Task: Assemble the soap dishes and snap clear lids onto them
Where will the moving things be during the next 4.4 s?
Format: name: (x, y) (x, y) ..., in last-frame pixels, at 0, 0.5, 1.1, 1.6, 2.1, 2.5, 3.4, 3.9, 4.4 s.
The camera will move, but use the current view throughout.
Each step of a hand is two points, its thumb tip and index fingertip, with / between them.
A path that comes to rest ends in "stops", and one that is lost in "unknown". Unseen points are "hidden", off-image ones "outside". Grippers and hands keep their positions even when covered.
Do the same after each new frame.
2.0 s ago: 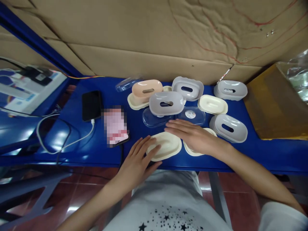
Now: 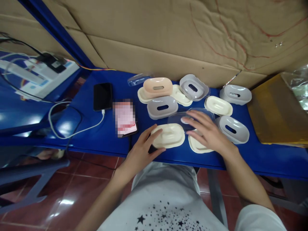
cream soap dish base: (201, 142) (201, 142) (201, 142) (201, 142) (196, 140) (186, 137) (193, 137) (193, 141) (189, 153)
gray slotted soap tray: (163, 108) (162, 107) (165, 128) (160, 120) (157, 113) stops
gray slotted soap tray: (233, 130) (233, 130) (233, 130) (233, 130) (233, 130) (233, 130) (233, 130) (233, 130) (227, 142)
clear plastic lid: (184, 120) (203, 114) (203, 114) (202, 114) (204, 109) (198, 110) (188, 135) (193, 125) (192, 127)
left hand: (162, 147)/(162, 130) (159, 144)/(161, 131) (159, 143)/(162, 127) (159, 136)/(168, 124) (187, 157)/(190, 153) (173, 148)/(175, 147) (180, 147)/(186, 132) (181, 153)/(183, 147) (179, 164)/(182, 151)
right hand: (188, 133)/(181, 119) (186, 115)/(174, 107) (179, 140)/(168, 137) (201, 125)/(200, 108) (214, 116)/(203, 113) (200, 124)/(197, 110) (190, 151)/(191, 135) (202, 141)/(201, 127) (225, 154)/(224, 143)

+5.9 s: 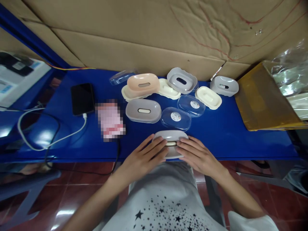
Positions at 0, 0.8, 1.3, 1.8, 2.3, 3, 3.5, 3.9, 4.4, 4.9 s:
gray slotted soap tray: (143, 111) (143, 111) (143, 111) (143, 111) (143, 111) (155, 126) (165, 136) (166, 136) (174, 137) (227, 120)
gray slotted soap tray: (171, 143) (168, 147) (178, 139) (177, 138) (179, 129) (189, 110) stops
clear plastic lid: (176, 118) (190, 126) (184, 132) (176, 135) (179, 127) (189, 108) stops
clear plastic lid: (191, 106) (191, 106) (191, 106) (191, 106) (192, 104) (191, 143) (167, 134) (168, 135) (176, 136) (230, 118)
left hand: (164, 158)/(168, 150) (157, 160)/(164, 153) (167, 150)/(172, 139) (167, 151)/(172, 133) (172, 140)/(173, 128) (160, 146)/(168, 135) (158, 146)/(158, 128) (159, 148)/(161, 132) (164, 149)/(168, 136) (141, 105)/(144, 87)
right hand: (181, 157)/(175, 150) (189, 144)/(189, 126) (197, 144)/(194, 132) (186, 150)/(176, 146) (199, 123)/(195, 111) (194, 155)/(194, 141) (173, 148)/(166, 133) (171, 152)/(167, 138) (181, 149)/(174, 139) (226, 133)/(232, 119)

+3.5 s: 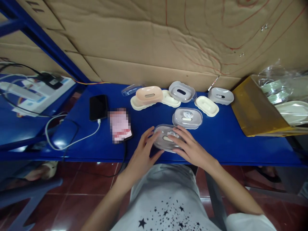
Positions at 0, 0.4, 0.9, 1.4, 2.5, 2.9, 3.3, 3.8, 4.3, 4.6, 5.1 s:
cream soap dish base: (207, 106) (207, 106) (207, 106) (207, 106) (216, 102) (173, 149) hidden hidden hidden hidden hidden
gray slotted soap tray: (167, 139) (168, 139) (176, 140) (224, 125) (229, 123) stops
peach slotted soap tray: (149, 95) (149, 95) (149, 95) (150, 94) (160, 119) (167, 134) (174, 138) (174, 142) (169, 136) stops
clear plastic lid: (169, 136) (170, 138) (177, 138) (226, 123) (232, 121) stops
clear plastic lid: (131, 90) (131, 90) (131, 90) (131, 90) (131, 90) (131, 90) (131, 90) (131, 90) (136, 91) (142, 100) (170, 134)
left hand: (161, 148)/(161, 132) (162, 150)/(164, 135) (167, 151)/(170, 139) (147, 112)/(149, 97) (154, 130)/(154, 127) (159, 149)/(162, 145) (170, 151)/(174, 149) (166, 156)/(171, 150) (137, 96)/(134, 86) (141, 109)/(140, 95) (164, 147)/(174, 131)
right hand: (174, 150)/(168, 136) (173, 154)/(169, 139) (182, 152)/(175, 141) (224, 137)/(228, 124) (213, 121)/(212, 114) (186, 154)/(179, 146) (186, 152)/(181, 137) (185, 154)/(178, 143) (181, 150)/(178, 135) (180, 149)/(177, 133) (181, 149)/(181, 133)

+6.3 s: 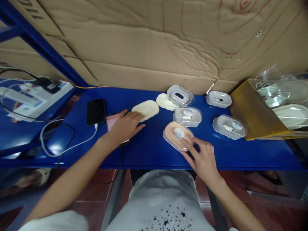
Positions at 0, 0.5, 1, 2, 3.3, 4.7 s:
cream soap dish base: (145, 110) (168, 141) (172, 144) (163, 135) hidden hidden
gray slotted soap tray: (180, 96) (180, 96) (174, 99) (179, 141) (159, 141) (159, 146)
peach slotted soap tray: (179, 137) (203, 130) stops
clear plastic lid: (179, 134) (205, 128) stops
clear plastic lid: hidden hidden (188, 99) (188, 99) (182, 98) (157, 144)
left hand: (144, 124)/(146, 118) (158, 150)/(161, 149) (166, 108)/(168, 108) (165, 143)/(165, 131) (152, 154)/(153, 143) (159, 158)/(153, 133)
right hand: (186, 151)/(183, 139) (194, 144)/(192, 130) (178, 156)/(172, 148) (183, 152)/(184, 137) (183, 106)/(179, 93) (162, 158)/(155, 141)

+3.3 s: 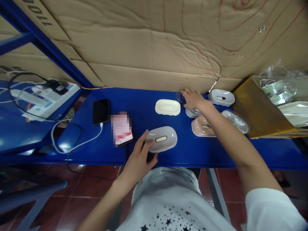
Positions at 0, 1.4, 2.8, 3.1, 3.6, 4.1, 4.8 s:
cream soap dish base: (167, 107) (167, 107) (172, 115) (171, 125) (161, 141) hidden hidden
gray slotted soap tray: (161, 139) (162, 144) (147, 96) stops
gray slotted soap tray: (221, 98) (221, 98) (221, 98) (220, 97) (174, 128) (163, 141) (171, 140)
peach slotted soap tray: (204, 127) (204, 127) (208, 134) (213, 132) stops
clear plastic lid: (205, 125) (205, 125) (209, 132) (215, 131) stops
clear plastic lid: (183, 97) (161, 142) (147, 93) stops
left hand: (155, 152)/(155, 141) (161, 156)/(155, 132) (174, 130)/(180, 126) (161, 135)/(169, 133) (159, 151)/(163, 143) (157, 153)/(160, 139) (162, 151)/(163, 133)
right hand: (185, 105)/(180, 92) (164, 157)/(157, 140) (211, 130)/(210, 116) (221, 101)/(221, 99) (182, 140)/(178, 134) (169, 155)/(160, 151) (213, 105)/(213, 94)

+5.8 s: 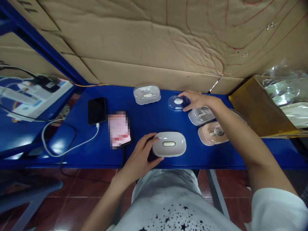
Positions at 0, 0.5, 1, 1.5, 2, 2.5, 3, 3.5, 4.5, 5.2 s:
gray slotted soap tray: (237, 118) (237, 118) (237, 118) (237, 118) (237, 118) (237, 118) (229, 121) (199, 133) (197, 139) (197, 139)
gray slotted soap tray: (147, 95) (147, 95) (147, 95) (147, 95) (147, 95) (147, 94) (151, 109) (168, 128) (161, 126) (161, 126)
gray slotted soap tray: (169, 144) (166, 142) (165, 140) (166, 143) (170, 134) (175, 96) stops
peach slotted soap tray: (213, 133) (213, 133) (213, 133) (213, 133) (213, 133) (213, 131) (210, 116) stops
clear plastic lid: (202, 114) (202, 114) (202, 114) (202, 114) (202, 114) (202, 114) (202, 114) (202, 114) (202, 114) (208, 99)
clear plastic lid: (238, 117) (238, 117) (238, 117) (238, 117) (238, 117) (238, 117) (230, 119) (201, 131) (232, 127) (232, 127)
clear plastic lid: (215, 132) (215, 132) (215, 132) (215, 132) (215, 132) (211, 127) (202, 108) (202, 108) (211, 110) (218, 114)
clear plastic lid: (147, 92) (147, 92) (147, 92) (147, 92) (147, 92) (146, 92) (151, 106) (167, 124) (150, 110) hidden
clear plastic lid: (179, 103) (173, 118) (167, 124) (166, 141) (170, 131) (174, 92) (174, 92) (174, 92) (165, 92) (152, 92)
left hand: (160, 155)/(160, 139) (159, 154)/(156, 134) (160, 152)/(152, 129) (161, 155)/(155, 131) (165, 142)/(163, 125) (163, 101)/(160, 87) (148, 117)/(150, 106) (164, 130)/(166, 122) (161, 95)/(162, 90) (174, 102)/(174, 100)
right hand: (182, 110)/(178, 97) (174, 125)/(174, 114) (171, 127)/(170, 113) (175, 153)/(166, 140) (183, 146)/(179, 132) (206, 142)/(206, 130) (222, 123)/(226, 108) (202, 137)/(197, 126) (217, 113)/(215, 107) (210, 100)/(208, 94)

